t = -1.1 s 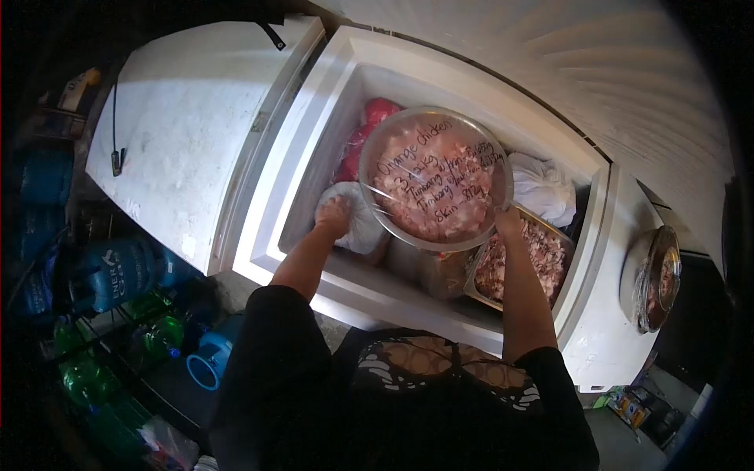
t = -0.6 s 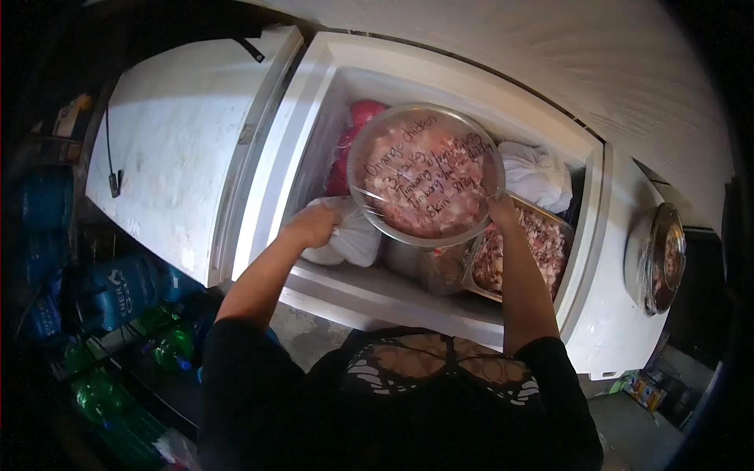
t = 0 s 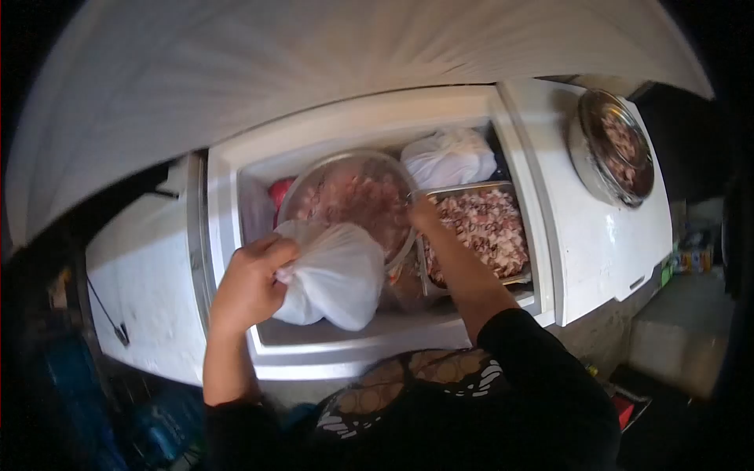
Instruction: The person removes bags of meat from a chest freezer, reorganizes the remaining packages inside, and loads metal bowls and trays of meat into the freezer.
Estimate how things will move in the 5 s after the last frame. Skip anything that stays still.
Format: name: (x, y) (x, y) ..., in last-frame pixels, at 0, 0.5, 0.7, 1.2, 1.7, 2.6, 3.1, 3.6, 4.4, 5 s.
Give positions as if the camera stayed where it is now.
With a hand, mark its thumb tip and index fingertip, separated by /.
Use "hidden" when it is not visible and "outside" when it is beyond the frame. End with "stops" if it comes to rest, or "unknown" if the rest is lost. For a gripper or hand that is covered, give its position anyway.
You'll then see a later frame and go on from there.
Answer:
plastic-wrapped metal bowl labeled orange chicken: (350, 206) (340, 203) (349, 212) (359, 217) (353, 222) (339, 252) (341, 248) (345, 245) (367, 253) (367, 253)
knotted white plastic bag of meat: (332, 274) (467, 144) (462, 143) (462, 143) (462, 143) (462, 143) (462, 143) (462, 143) (412, 143) (370, 164)
left hand: (284, 272)/(291, 257) (469, 145)/(472, 136) (445, 156)/(447, 140) (304, 212)/(302, 209) (316, 189)/(309, 184) (311, 194)/(304, 187) (315, 183)/(311, 182) (343, 167)/(342, 158) (390, 127)/(395, 118) (367, 185)/(361, 181)
right hand: (404, 214)/(414, 202) (399, 211)/(407, 197) (410, 213)/(420, 203) (408, 207)/(421, 198) (388, 239)/(397, 232) (390, 284)/(393, 282) (371, 304)/(379, 303) (382, 298)/(391, 297) (494, 316)/(499, 312) (491, 318)/(496, 313)

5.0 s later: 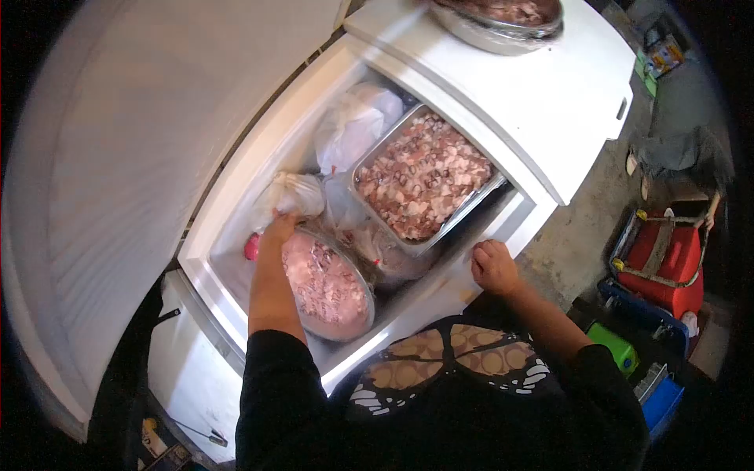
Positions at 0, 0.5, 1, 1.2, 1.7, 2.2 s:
left hand: (297, 218)/(294, 216) (377, 183)/(373, 176) (425, 166)/(423, 165) (468, 157)/(467, 154) (505, 55)/(487, 60) (529, 42)/(508, 55)
right hand: (476, 263)/(477, 255) (479, 266)/(481, 258) (569, 224)/(569, 218) (627, 218)/(629, 214) (711, 266)/(710, 263) (652, 227)/(649, 226)

